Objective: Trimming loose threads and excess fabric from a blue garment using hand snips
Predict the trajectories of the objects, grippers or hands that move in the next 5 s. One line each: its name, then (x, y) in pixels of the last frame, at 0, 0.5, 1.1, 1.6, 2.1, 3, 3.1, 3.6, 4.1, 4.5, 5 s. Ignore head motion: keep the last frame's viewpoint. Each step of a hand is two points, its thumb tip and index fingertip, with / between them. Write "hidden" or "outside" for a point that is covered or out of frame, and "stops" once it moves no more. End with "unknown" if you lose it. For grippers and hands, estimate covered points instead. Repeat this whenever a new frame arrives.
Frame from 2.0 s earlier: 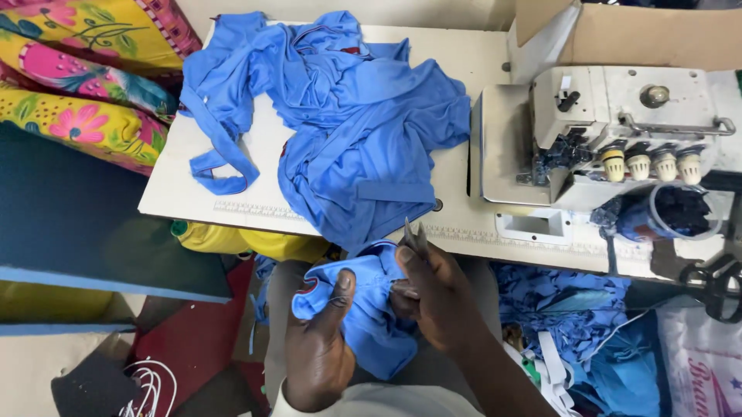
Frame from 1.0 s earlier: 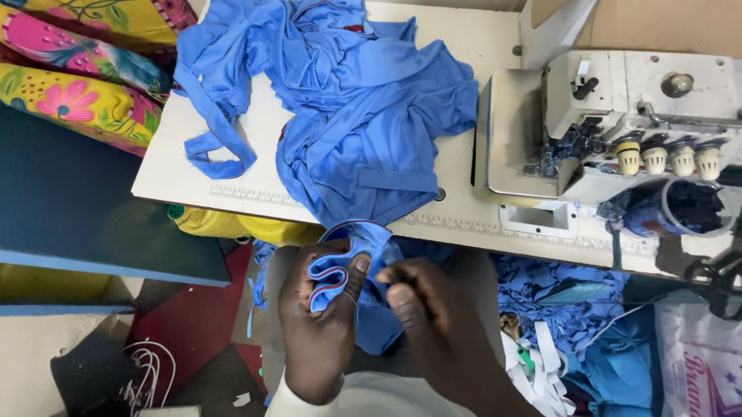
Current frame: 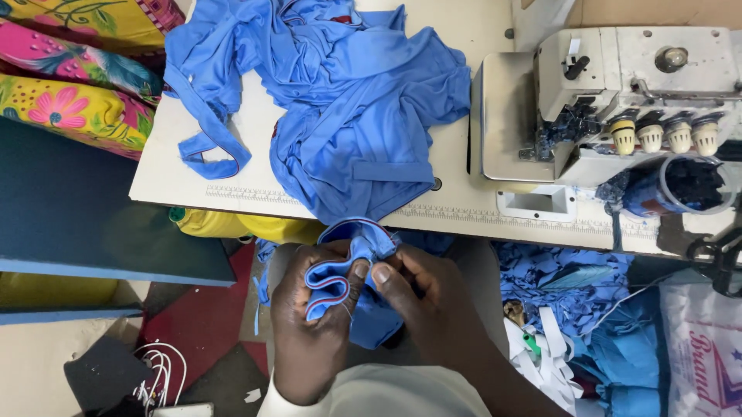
blue garment with red-striped trim: (359, 284) (368, 288) (373, 303) (372, 301) (375, 299) (352, 292) (351, 292) (351, 297) (359, 294) (364, 292) (382, 304)
small metal thread snips: (400, 273) (450, 234) (408, 247) (415, 237) (416, 239) (383, 291) (383, 291) (386, 292) (391, 290) (411, 277) (414, 267)
left hand: (363, 266)/(353, 264) (359, 265)/(352, 267) (378, 269)/(348, 292) (365, 272)/(340, 295) (379, 275)/(357, 288) (348, 265)/(327, 286) (348, 265)/(326, 286) (350, 270)/(323, 287) (361, 272)/(334, 292) (379, 278)/(357, 292) (387, 281)/(363, 292)
right hand: (375, 269)/(383, 298) (461, 245)/(445, 277) (388, 254)/(399, 274) (391, 247)/(400, 267) (393, 249)/(399, 270) (376, 299)/(364, 284) (376, 299)/(364, 284) (379, 301)/(367, 295) (381, 296)/(370, 294) (388, 274)/(379, 301) (405, 271)/(421, 312)

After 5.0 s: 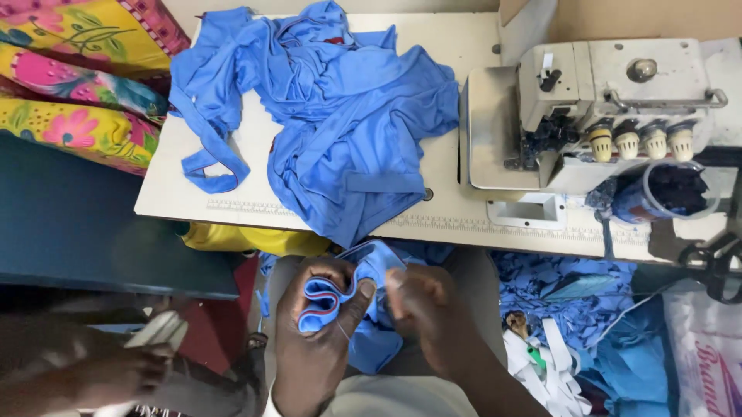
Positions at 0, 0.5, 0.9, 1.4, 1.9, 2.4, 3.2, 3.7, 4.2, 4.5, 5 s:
blue garment with red-striped trim: (365, 307) (362, 311) (372, 308) (356, 293) (343, 298) (345, 297) (344, 301) (358, 313) (342, 335) (352, 326) (354, 318)
small metal thread snips: (396, 270) (399, 261) (421, 251) (399, 255) (384, 305) (381, 302) (379, 302) (390, 304) (402, 305) (397, 267) (392, 285)
left hand: (369, 284)/(346, 294) (375, 289)/(360, 282) (375, 288)/(366, 299) (361, 300)/(373, 301) (348, 281)/(360, 278) (345, 291)/(357, 276) (334, 323)/(359, 287) (360, 298)/(360, 288) (335, 282)/(327, 284) (335, 276)/(334, 243) (348, 298)/(361, 291)
right hand: (389, 275)/(405, 315) (380, 268)/(394, 295) (398, 258)/(415, 286) (380, 261)/(390, 289) (386, 311)/(373, 292) (377, 314)/(371, 286) (372, 313)/(366, 297) (406, 285)/(405, 311) (366, 342)/(354, 298) (378, 275)/(381, 280) (361, 283)/(368, 286)

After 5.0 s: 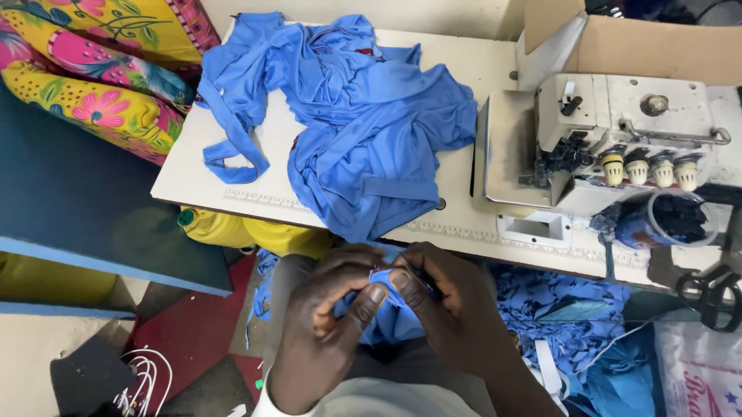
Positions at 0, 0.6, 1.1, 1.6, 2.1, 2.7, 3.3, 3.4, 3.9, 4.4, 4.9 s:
blue garment with red-striped trim: (385, 307) (410, 311) (385, 295) (386, 309) (385, 301) (386, 304) (392, 303) (382, 304) (377, 273) (388, 264) (371, 251)
small metal thread snips: (422, 279) (420, 237) (416, 277) (410, 260) (427, 253) (419, 257) (422, 264) (420, 270) (421, 275) (395, 326) (389, 327)
left hand: (382, 288)/(393, 282) (398, 284)/(405, 270) (371, 261)/(381, 263) (364, 260)/(351, 298) (347, 263)/(360, 268) (369, 271)/(370, 291) (369, 283)/(369, 268) (361, 273)/(367, 270) (347, 260)/(357, 244) (378, 260)/(380, 281) (359, 241)/(359, 243)
right hand: (395, 274)/(396, 280) (405, 249)/(398, 255) (393, 274)/(391, 263) (396, 274)/(392, 287) (406, 272)/(403, 270) (403, 270)/(397, 281) (408, 269)/(394, 264) (394, 292)/(395, 282) (399, 268)/(397, 257) (382, 308)/(387, 298) (383, 330)/(369, 298)

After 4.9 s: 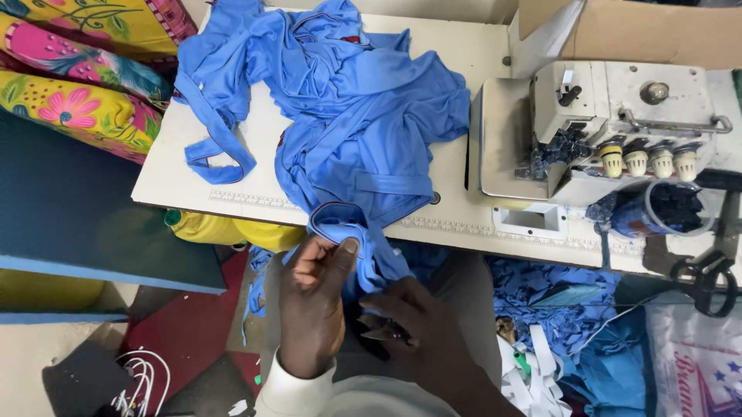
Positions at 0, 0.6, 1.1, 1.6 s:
blue garment with red-striped trim: (365, 253) (362, 279) (379, 294) (362, 269)
small metal thread snips: (386, 329) (404, 250) (430, 256) (390, 290)
left hand: (353, 243)/(353, 246) (350, 249)/(341, 249) (354, 263)/(358, 266) (342, 260)/(352, 270)
right hand: (380, 332)/(365, 301) (377, 256)/(378, 256) (399, 253)/(398, 255) (377, 305)/(352, 299)

